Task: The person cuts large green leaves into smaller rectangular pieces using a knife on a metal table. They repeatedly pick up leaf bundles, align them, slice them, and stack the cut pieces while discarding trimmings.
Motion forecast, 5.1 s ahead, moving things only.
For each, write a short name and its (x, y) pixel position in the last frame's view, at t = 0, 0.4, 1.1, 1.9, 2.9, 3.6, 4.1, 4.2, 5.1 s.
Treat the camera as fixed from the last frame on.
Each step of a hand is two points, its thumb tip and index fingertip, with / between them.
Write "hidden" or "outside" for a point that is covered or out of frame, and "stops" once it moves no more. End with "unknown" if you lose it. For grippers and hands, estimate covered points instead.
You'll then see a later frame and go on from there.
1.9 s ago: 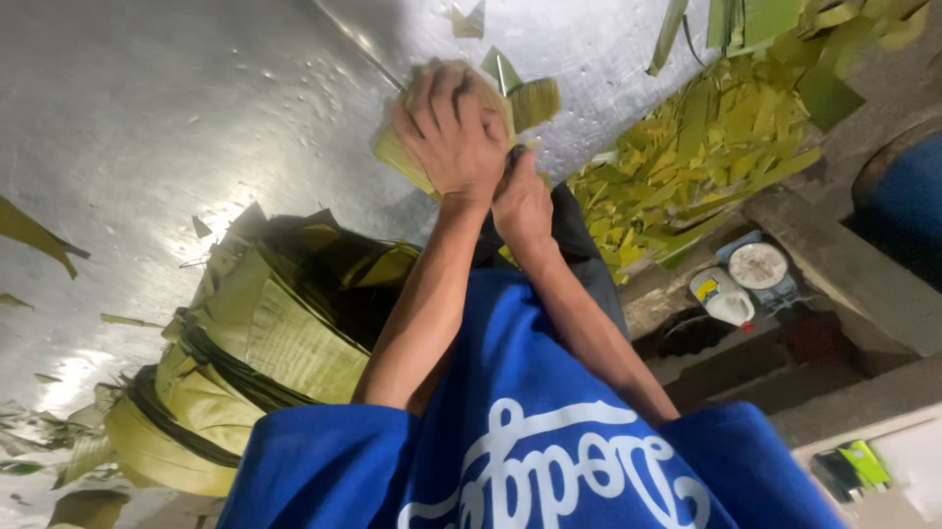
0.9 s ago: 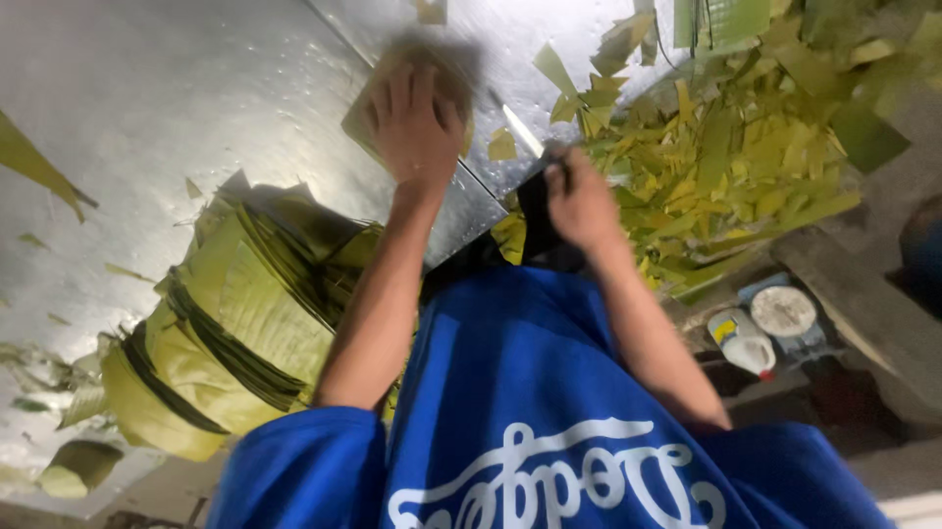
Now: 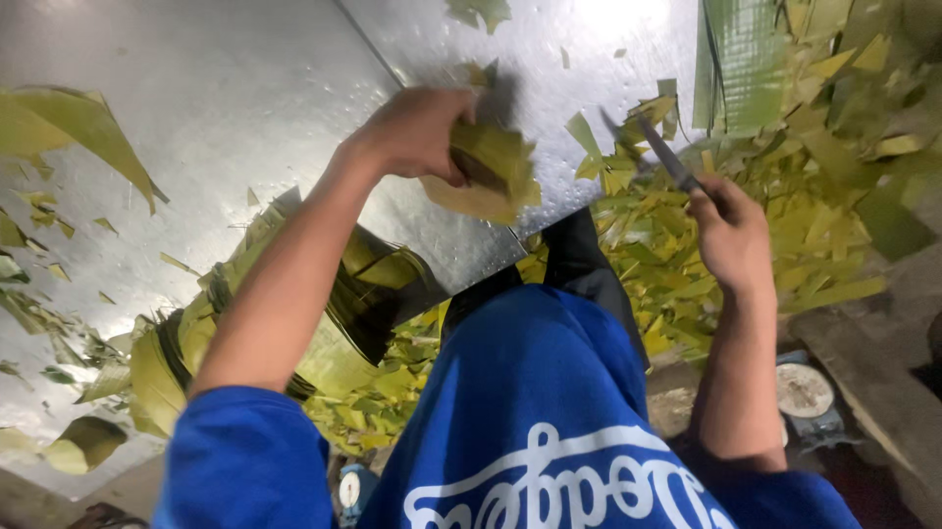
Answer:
knife with dark handle: (674, 165) (639, 169) (511, 136) (503, 130) (496, 125) (516, 199) (485, 109) (494, 114) (514, 199)
small stack of banana leaf pieces: (483, 170) (485, 130) (463, 124) (455, 128) (450, 118) (440, 115) (441, 106) (438, 104) (448, 110)
left hand: (456, 188)/(458, 134) (472, 140)/(460, 140) (484, 130)/(483, 114) (482, 114)/(476, 117) (473, 95)/(462, 102) (461, 91)/(456, 97) (473, 101)/(461, 91) (469, 97)/(460, 94) (475, 76)/(466, 73)
right hand: (696, 194)/(691, 183) (637, 191)/(648, 170) (511, 167)/(520, 152) (504, 149)/(522, 137) (500, 152)/(516, 143) (511, 231)/(529, 227) (501, 132)/(512, 101) (506, 161)/(516, 137) (514, 216)/(530, 207)

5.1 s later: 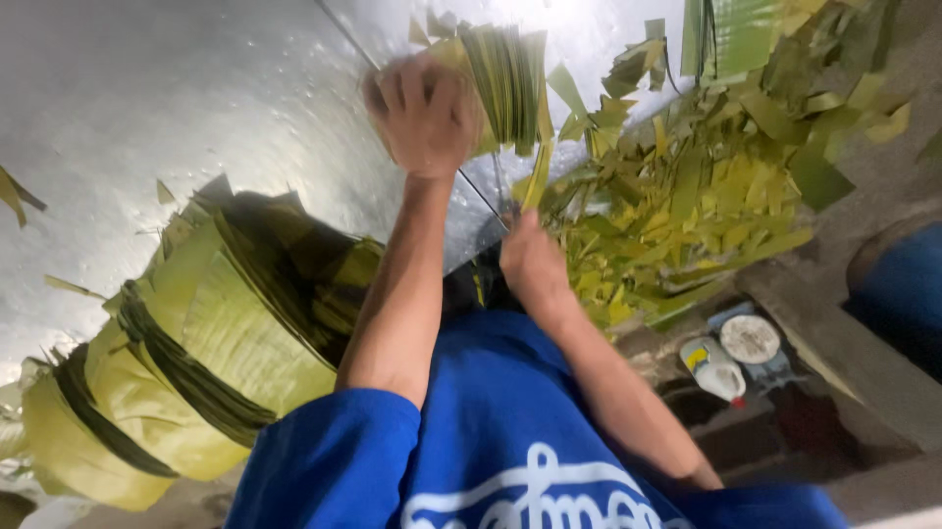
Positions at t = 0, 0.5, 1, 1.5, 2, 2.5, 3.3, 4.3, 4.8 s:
knife with dark handle: (503, 194) (480, 73) (516, 93) (529, 121) (502, 79) (501, 60) (509, 34) (497, 111) (478, 111)
small stack of banana leaf pieces: (430, 103) (427, 89) (430, 83) (437, 98) (433, 101) (434, 99) (435, 53) (435, 35) (421, 31)
left hand: (458, 63)/(446, 60) (475, 72)/(456, 65) (449, 67)/(449, 65) (463, 77)/(460, 80) (466, 78)/(462, 83) (469, 79)/(462, 77) (477, 46)/(471, 43) (460, 6)/(460, 18) (448, 7)/(449, 22)
right hand: (505, 212)/(521, 200) (491, 113)/(500, 102) (512, 126)/(523, 125) (538, 154)/(541, 159) (530, 100)/(549, 92) (531, 78)/(535, 63) (543, 67)/(548, 56) (483, 151)/(496, 160) (453, 164)/(471, 164)

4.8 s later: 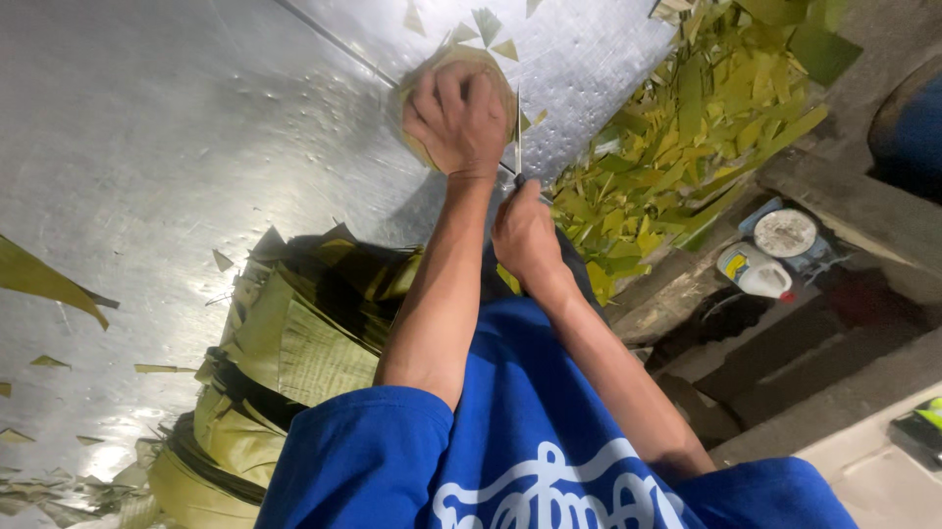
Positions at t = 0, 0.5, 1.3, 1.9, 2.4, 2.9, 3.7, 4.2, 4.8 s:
knife with dark handle: (518, 153) (496, 180) (585, 182) (526, 152) (563, 196) (591, 184) (544, 152) (519, 203) hidden
small stack of banana leaf pieces: (458, 106) (451, 116) (457, 114) (457, 113) (476, 112) (458, 156) (466, 223) (489, 315) (536, 274)
left hand: (478, 77)/(481, 91) (470, 72)/(472, 84) (469, 82)/(466, 77) (475, 84)/(469, 78) (485, 86)/(483, 77) (462, 165)/(455, 110) (440, 228)/(464, 191) (506, 322)/(462, 303) (543, 275)/(513, 272)
right hand: (505, 207)/(522, 202) (459, 192)/(504, 174) (572, 204)/(579, 195) (508, 208)/(526, 162) (539, 239)/(548, 202) (587, 209)/(582, 173) (574, 155)/(560, 135) (493, 306)/(488, 298) (545, 172)/(571, 156)

